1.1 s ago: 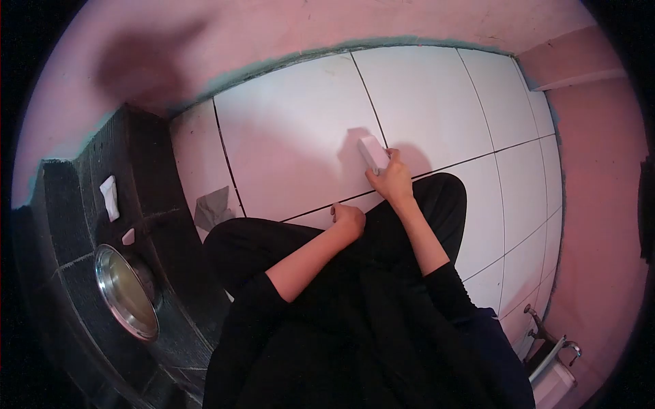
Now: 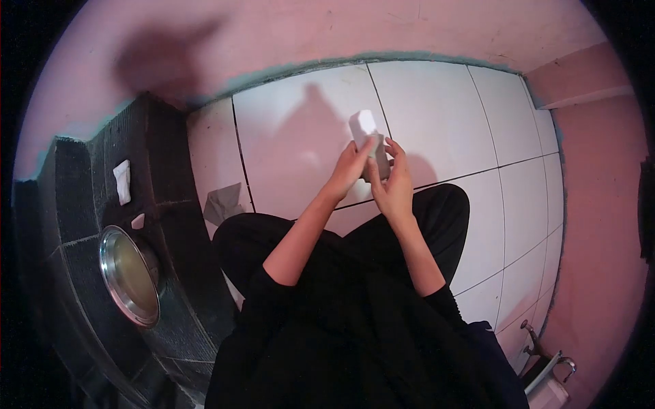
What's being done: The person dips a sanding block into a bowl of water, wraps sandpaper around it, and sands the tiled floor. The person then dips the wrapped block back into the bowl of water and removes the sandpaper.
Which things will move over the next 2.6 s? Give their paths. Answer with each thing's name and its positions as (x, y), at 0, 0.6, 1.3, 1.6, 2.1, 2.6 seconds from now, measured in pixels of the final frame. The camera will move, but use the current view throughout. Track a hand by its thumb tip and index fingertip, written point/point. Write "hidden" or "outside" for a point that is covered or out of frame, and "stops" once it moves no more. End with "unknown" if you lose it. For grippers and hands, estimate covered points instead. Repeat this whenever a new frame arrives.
white sanding block: (366, 139) (352, 136) (332, 134) (332, 131) (323, 122) (340, 123)
gray sandpaper sheet: (379, 157) (378, 150) (389, 152) (390, 144) (426, 125) (369, 133)
left hand: (373, 139)/(373, 144) (357, 126)/(359, 133) (323, 113)/(338, 123) (329, 112)/(339, 119) (300, 111)/(323, 111) (343, 113)/(335, 125)
right hand: (371, 159)/(390, 139) (384, 151)/(385, 150) (423, 145)/(405, 136) (419, 137)/(413, 129) (455, 125)/(444, 118) (376, 153)/(382, 147)

